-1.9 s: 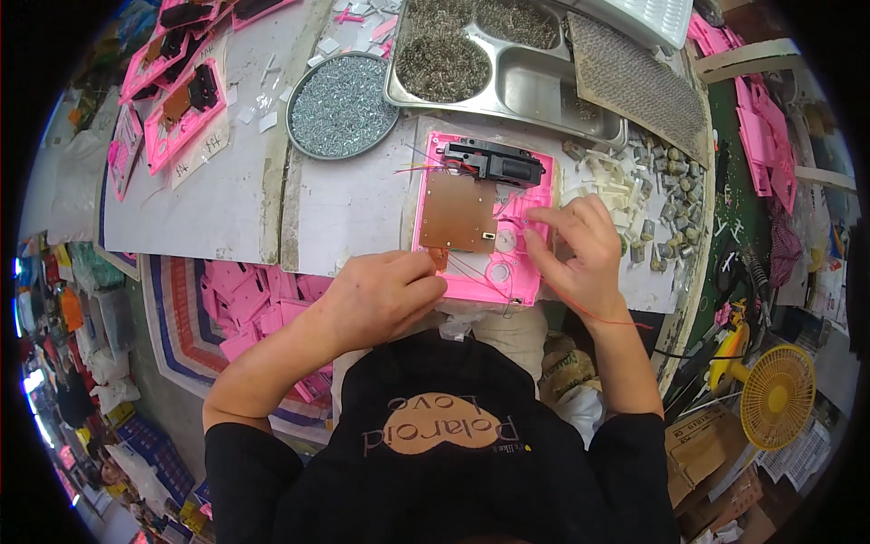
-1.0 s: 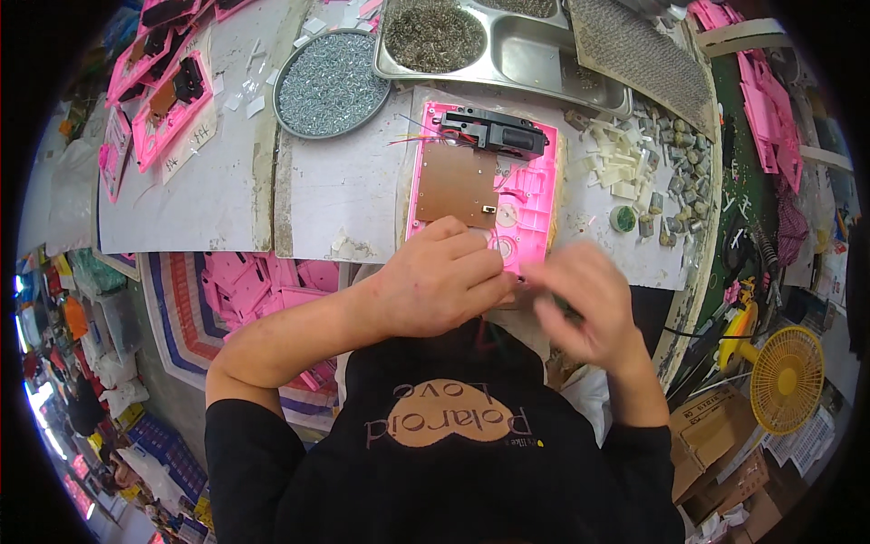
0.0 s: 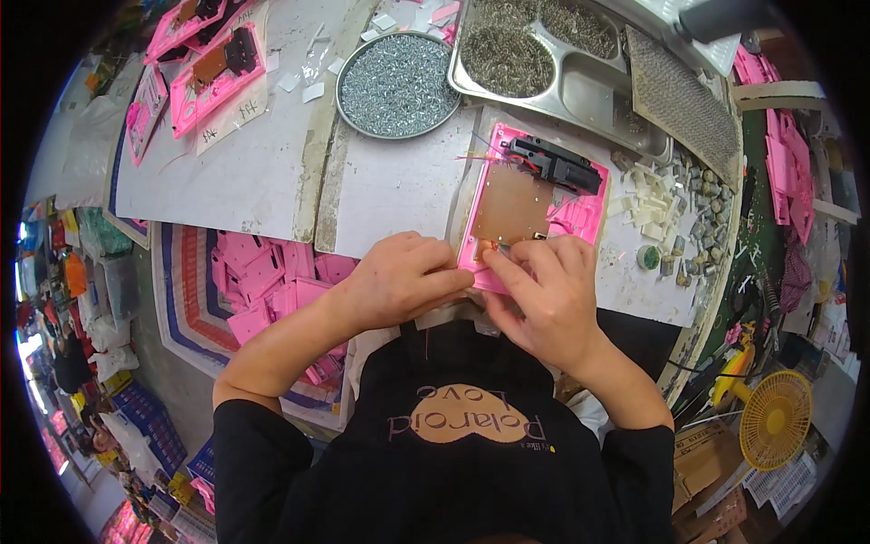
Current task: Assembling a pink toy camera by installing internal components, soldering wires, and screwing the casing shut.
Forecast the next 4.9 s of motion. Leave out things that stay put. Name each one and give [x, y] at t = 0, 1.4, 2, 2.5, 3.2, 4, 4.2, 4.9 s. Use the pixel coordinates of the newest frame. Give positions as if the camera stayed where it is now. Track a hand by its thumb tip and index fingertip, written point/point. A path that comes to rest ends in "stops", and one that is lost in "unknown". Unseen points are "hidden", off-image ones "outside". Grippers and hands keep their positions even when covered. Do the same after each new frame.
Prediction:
small round black speaker: hidden [763, 34] [550, 271] stops
white plastic button piece: hidden hidden hidden hidden [643, 224] [649, 259] [645, 264] [655, 266]
left hand: [456, 295]/[467, 278] [454, 291]/[461, 281] [455, 288]/[464, 277] [449, 290]/[462, 279] [597, 51]/[598, 34] [599, 80]/[602, 83] [592, 99]/[589, 99] [624, 108]/[630, 98]

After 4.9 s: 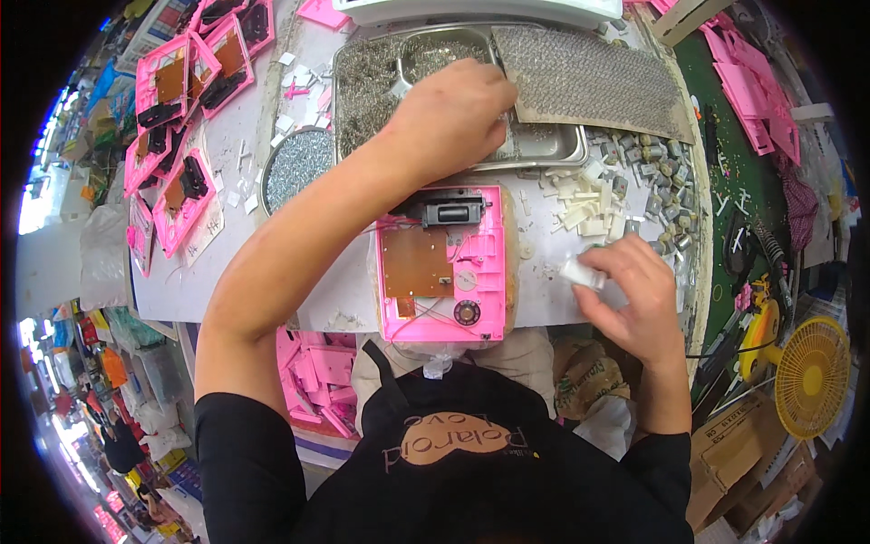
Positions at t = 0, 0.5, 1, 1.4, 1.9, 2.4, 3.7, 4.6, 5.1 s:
white plastic button piece: [583, 273] [504, 339] [524, 332] [522, 340] [548, 338] [561, 308] [477, 282] hidden hidden
small metal spring: hidden [474, 328] [494, 326] [493, 335] [514, 328] [530, 298] hidden hidden hidden
left hand: [503, 119]/[504, 106] [441, 308]/[442, 291] [464, 245]/[456, 241] [464, 246]/[454, 244] [468, 273]/[465, 266] [476, 296]/[485, 282] [460, 279]/[455, 271] [549, 280]/[558, 258] [558, 292]/[564, 280]
right hand: [582, 285]/[590, 261] [513, 354]/[506, 321] [525, 349]/[523, 314] [521, 353]/[521, 321] [545, 351]/[554, 323] [560, 321]/[572, 295] [495, 294]/[493, 273] [583, 285]/[595, 258] [589, 301]/[593, 253]

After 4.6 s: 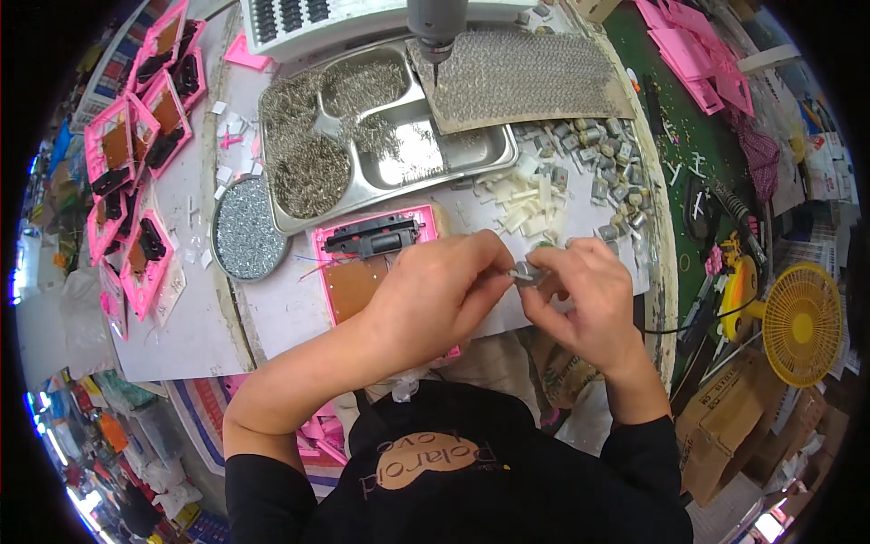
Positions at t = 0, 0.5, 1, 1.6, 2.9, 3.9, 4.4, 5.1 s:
small silver motor: [526, 275] [542, 269] [561, 280] [565, 247] [464, 329] [450, 348] [458, 331] [485, 253]
left hand: [491, 289]/[495, 265] [504, 298]/[507, 285] [444, 113]/[426, 111] [449, 193]/[450, 184] [441, 357]/[427, 331] [432, 355]/[419, 342] [422, 341]/[407, 323] [415, 314]/[424, 299]
right hand: [528, 287]/[534, 258] [540, 300]/[536, 250] [558, 297]/[561, 249] [575, 263]/[568, 230] [465, 352]/[445, 306] [449, 364]/[440, 346] [468, 346]/[460, 328] [480, 274]/[479, 243]

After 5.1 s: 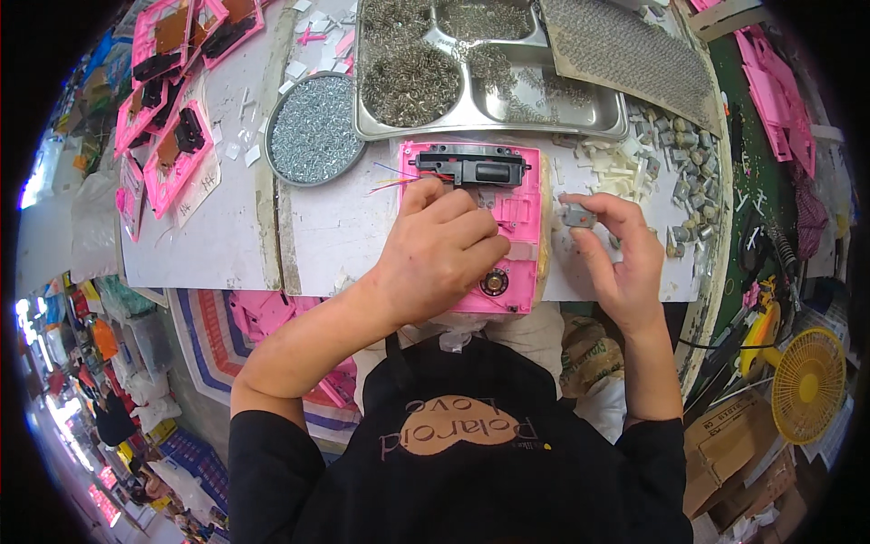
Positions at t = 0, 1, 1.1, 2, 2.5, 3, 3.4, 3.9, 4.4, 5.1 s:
small silver motor: [578, 216] hidden hidden hidden hidden hidden [513, 214] stops
left hand: [487, 261]/[504, 246] [443, 248]/[438, 239] [442, 247]/[437, 238] [405, 234]/[392, 236] [431, 234]/[424, 223] [486, 218]/[491, 195] [431, 209]/[430, 205] [495, 214]/[512, 181] [494, 210]/[497, 201] [487, 222]/[490, 209]
right hand: [568, 236]/[578, 204] [512, 215]/[508, 194] [500, 216]/[494, 196] [477, 219]/[465, 203] [481, 213]/[472, 195] [510, 213]/[515, 201] [522, 209]/[527, 202] [518, 210]/[524, 201] [562, 248]/[575, 250] [790, 374]/[782, 372]

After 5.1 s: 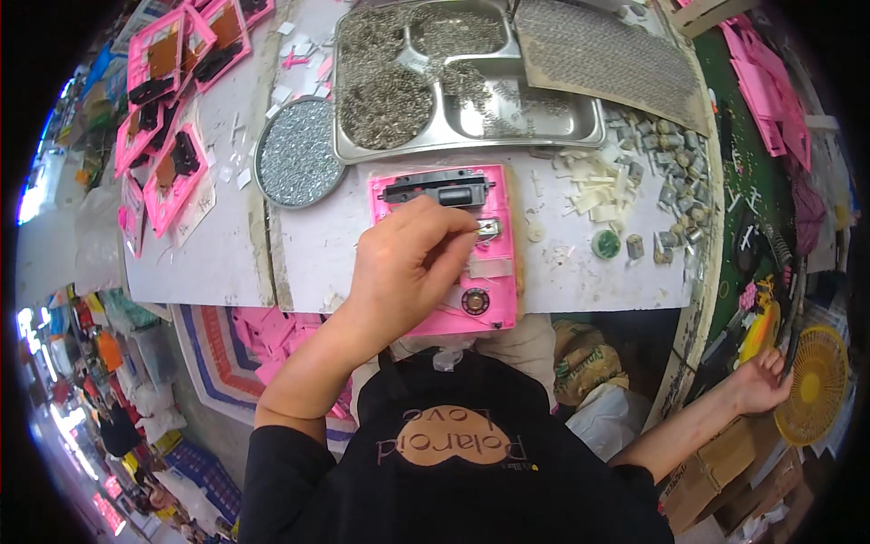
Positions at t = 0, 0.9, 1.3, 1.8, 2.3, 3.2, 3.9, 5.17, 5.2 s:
black-handled soldering iron: hidden [541, 175] [638, 248] [596, 297] [588, 293] [597, 297] [610, 295] [582, 285] [582, 285]
left hand: [466, 238]/[468, 225] [475, 230]/[475, 225] [482, 236]/[483, 224] [476, 242]/[476, 236] [477, 242]/[480, 231] [477, 243]/[479, 232] [477, 243]/[477, 231] [485, 231]/[483, 228] [485, 231]/[484, 228]
right hand: [789, 375]/[781, 374] [497, 233]/[521, 180] [672, 269]/[656, 226] [591, 315]/[599, 288] [583, 312]/[592, 286] [588, 313]/[598, 293] [600, 313]/[613, 292] [577, 304]/[583, 282] [576, 304]/[582, 282]

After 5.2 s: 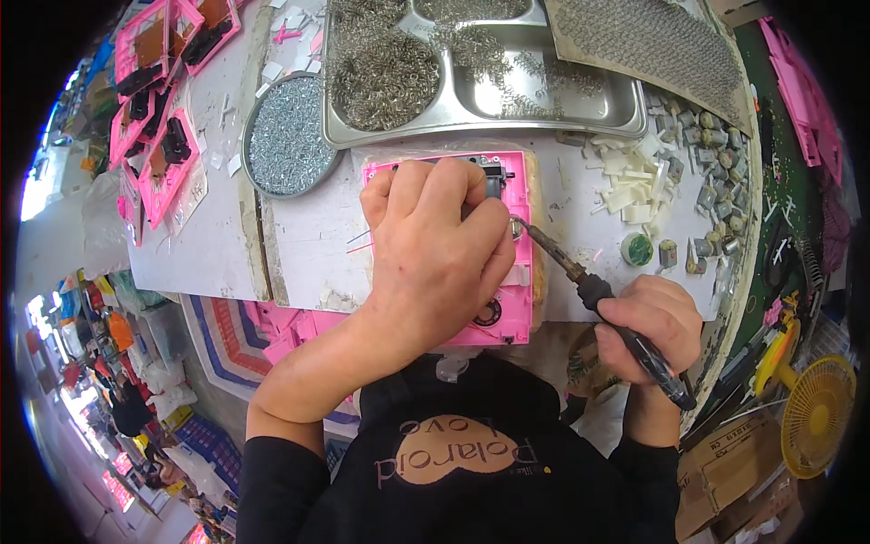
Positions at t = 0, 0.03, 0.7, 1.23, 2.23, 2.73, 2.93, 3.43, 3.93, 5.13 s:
black-handled soldering iron: [605, 302] [605, 302] [619, 303] [635, 299] [503, 132] [508, 153] [506, 152] [623, 245] [570, 300] [566, 292]
left hand: [495, 230]/[492, 227] [495, 230]/[493, 228] [498, 235]/[495, 229] [396, 254]/[381, 227] [454, 206]/[451, 193] [453, 218]/[453, 206] [455, 225]/[455, 218] [452, 224]/[445, 220] [443, 223]/[436, 219] [442, 220]/[434, 216]
right hand: [596, 321]/[607, 301] [596, 321]/[606, 301] [608, 323]/[620, 302] [626, 318]/[641, 294] [470, 198]/[473, 98] [491, 203]/[464, 135] [482, 209]/[471, 133] [596, 253]/[641, 207] [561, 315]/[573, 292] [555, 301]/[560, 277]

